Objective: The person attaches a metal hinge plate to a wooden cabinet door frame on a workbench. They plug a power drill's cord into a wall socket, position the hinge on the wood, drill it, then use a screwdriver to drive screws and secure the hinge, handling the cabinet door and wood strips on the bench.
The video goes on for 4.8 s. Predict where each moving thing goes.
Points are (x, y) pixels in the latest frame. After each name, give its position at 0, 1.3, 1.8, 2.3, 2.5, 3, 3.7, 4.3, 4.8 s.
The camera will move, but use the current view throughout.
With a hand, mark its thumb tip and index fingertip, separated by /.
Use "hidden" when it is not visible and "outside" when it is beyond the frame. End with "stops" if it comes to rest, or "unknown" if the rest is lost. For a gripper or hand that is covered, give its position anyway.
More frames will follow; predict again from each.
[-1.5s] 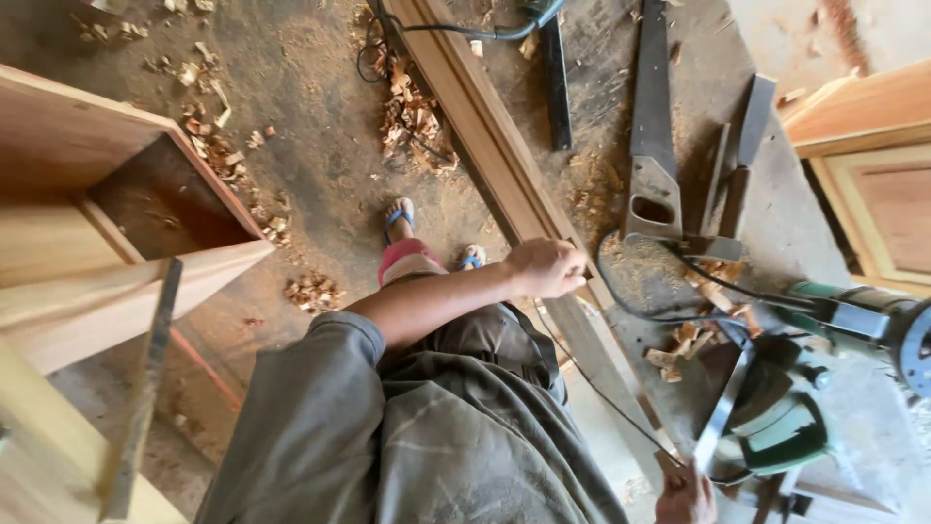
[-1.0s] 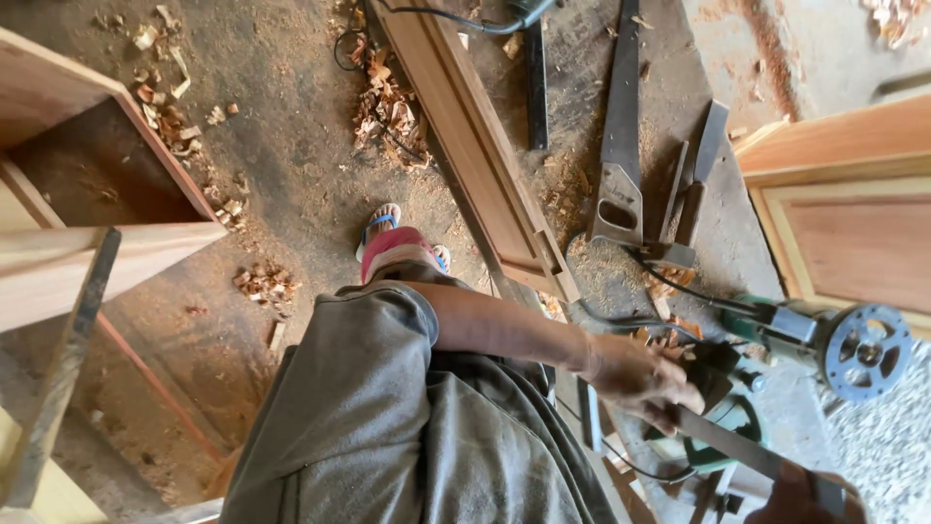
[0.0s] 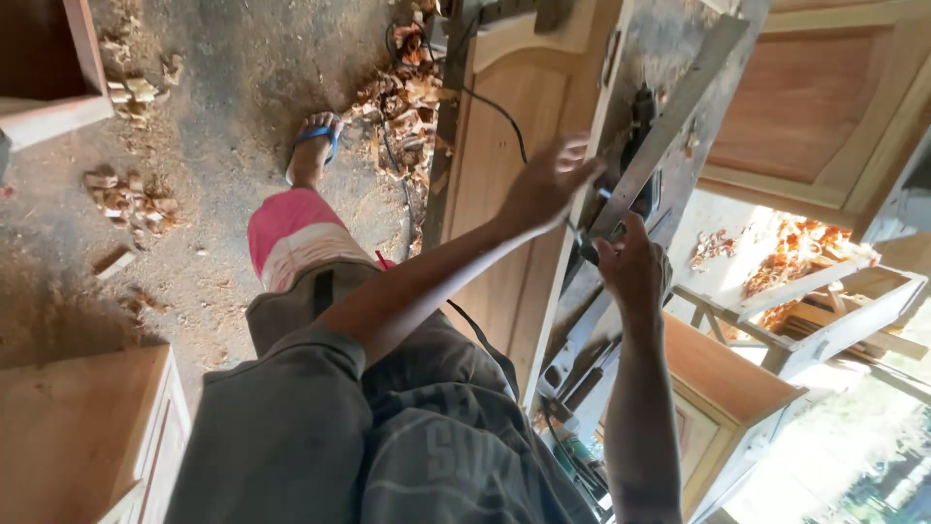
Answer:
metal try square: (662, 138) (610, 84) (612, 82) (609, 80) (609, 81) (609, 80) (608, 79) (606, 78) (622, 82)
left hand: (599, 164)/(587, 142) (593, 52)/(596, 52) (601, 48)/(596, 52) (602, 53)/(595, 56) (604, 54)/(595, 57) (603, 55)/(595, 58) (601, 56)/(595, 58) (599, 55)/(596, 54) (605, 48)/(599, 52)
right hand: (598, 234)/(619, 217) (583, 179)/(601, 156) (582, 179)/(599, 151) (581, 178)/(599, 147) (581, 179)/(598, 150) (580, 177)/(596, 144) (578, 178)/(595, 142) (578, 178)/(594, 146) (581, 176)/(604, 144)

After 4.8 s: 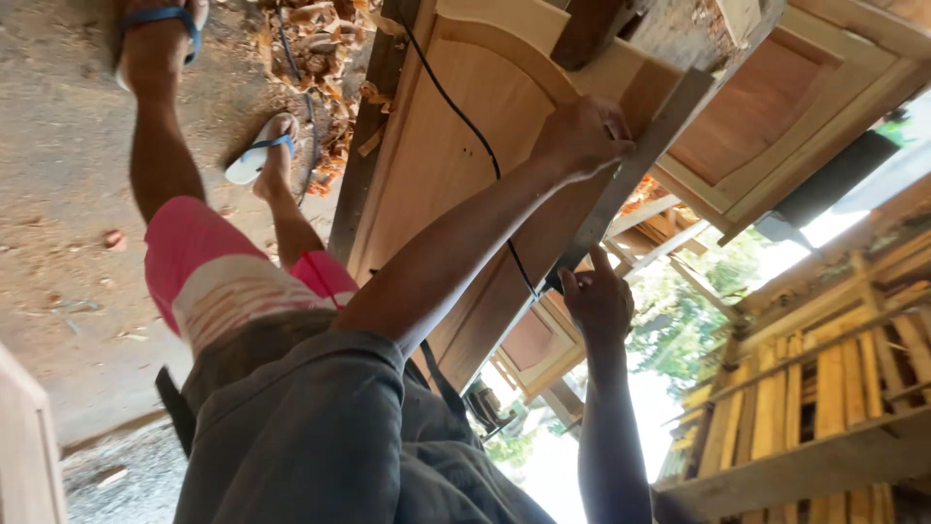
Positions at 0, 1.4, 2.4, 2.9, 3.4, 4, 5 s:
metal try square: (630, 178) (655, 203) stops
right hand: (563, 271)/(591, 238) (569, 272)/(603, 248) (568, 269)/(602, 244) (571, 270)/(606, 247) (574, 272)/(607, 248) (574, 272)/(613, 250) (569, 269)/(604, 246)

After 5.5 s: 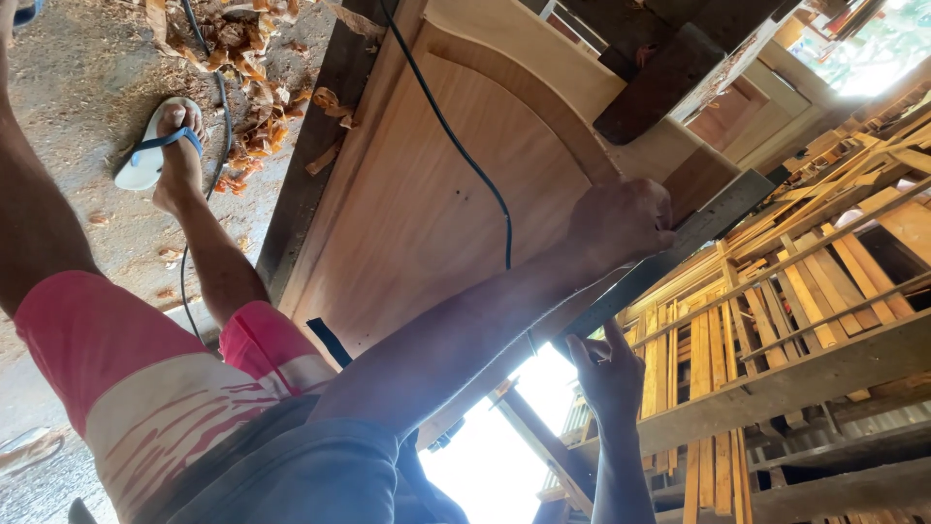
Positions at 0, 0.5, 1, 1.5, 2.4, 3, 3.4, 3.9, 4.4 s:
metal try square: (663, 261) (663, 261) (631, 330) (496, 296) (549, 310) stops
small metal hinge: hidden hidden hidden (651, 224) (624, 362) (613, 361) (597, 334) (643, 246) hidden
dark green corded power drill: hidden hidden (579, 248) (579, 248) (579, 248) (579, 248) (579, 248) (589, 241) (629, 282)
left hand: (666, 240)/(660, 230) (675, 223)/(655, 232) (654, 243)/(635, 239) (661, 228)/(639, 213) (603, 354)/(595, 336) (601, 370)/(582, 340) (589, 344)/(575, 323) (652, 250)/(638, 238) (648, 205)/(635, 192)
right hand: (573, 338)/(600, 308) (569, 340)/(597, 309) (562, 369)/(586, 349) (465, 347)/(473, 329) (637, 405)/(635, 388) (616, 407)/(607, 386) (595, 366)/(583, 355) (560, 292)/(545, 278) (602, 313)/(593, 310)

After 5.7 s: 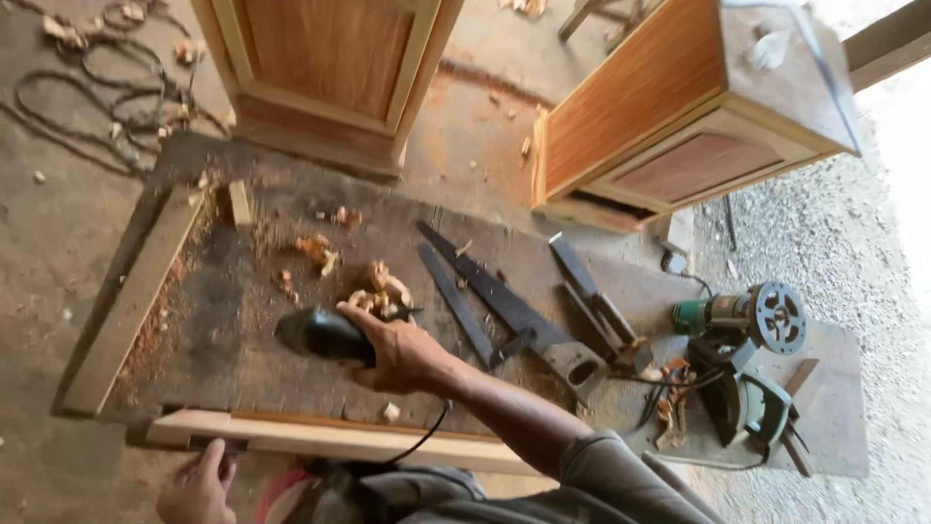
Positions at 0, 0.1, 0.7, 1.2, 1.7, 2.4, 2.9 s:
small metal hinge: (218, 444) (218, 457) (234, 427) (237, 429) (233, 434) stops
dark green corded power drill: (332, 335) (325, 337) (325, 341) (302, 361) (303, 425) (286, 440) (283, 443)
left hand: (214, 453)/(213, 466) (218, 454)/(218, 459) (229, 428)/(230, 435) (234, 431)/(231, 443) (232, 434)/(229, 448) stops
right hand: (348, 381)/(337, 308) (344, 370)/(333, 312) (371, 371)/(359, 328) (357, 392)/(330, 319) (392, 449)/(356, 363) (379, 461)/(330, 378) (377, 466)/(330, 383)

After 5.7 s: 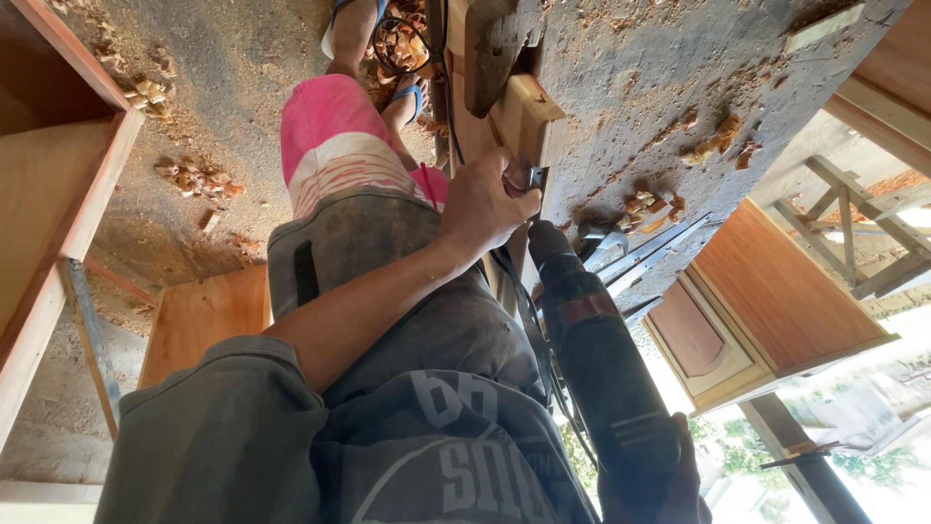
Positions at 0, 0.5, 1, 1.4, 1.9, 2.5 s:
dark green corded power drill: (604, 364) (630, 362) (658, 359) (648, 344) stops

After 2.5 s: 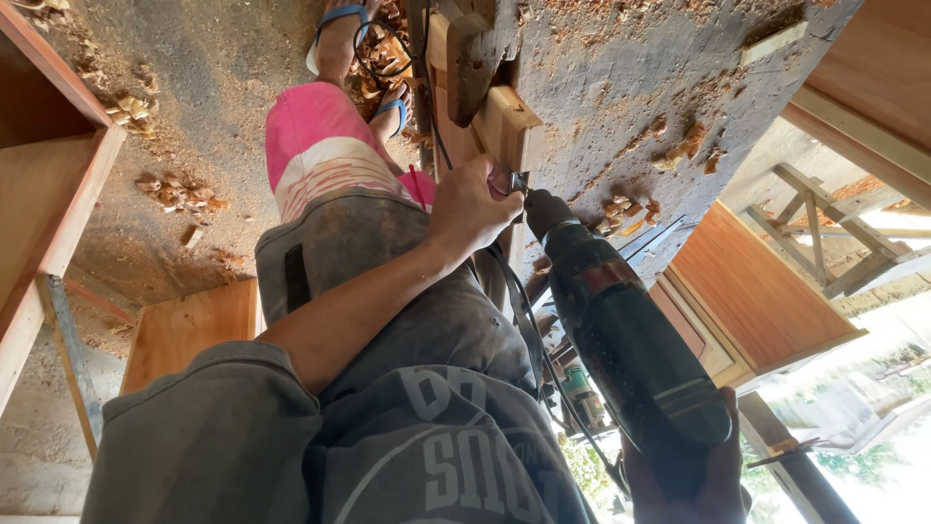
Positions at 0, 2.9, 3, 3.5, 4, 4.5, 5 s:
small metal hinge: (518, 188) (536, 183) (533, 185) (521, 181) stops
dark green corded power drill: (630, 335) (756, 359) (763, 318) (650, 369) (632, 346) (627, 339) (628, 336)
left hand: (520, 195)/(501, 191) (540, 195)/(521, 188) (536, 197)/(518, 188) (525, 200)/(508, 180) stops
right hand: (629, 437)/(725, 390) (745, 472)/(812, 436) (728, 423)/(791, 391) (640, 453)/(722, 424) (632, 435)/(712, 406) (630, 432)/(707, 395) (630, 429)/(707, 392)

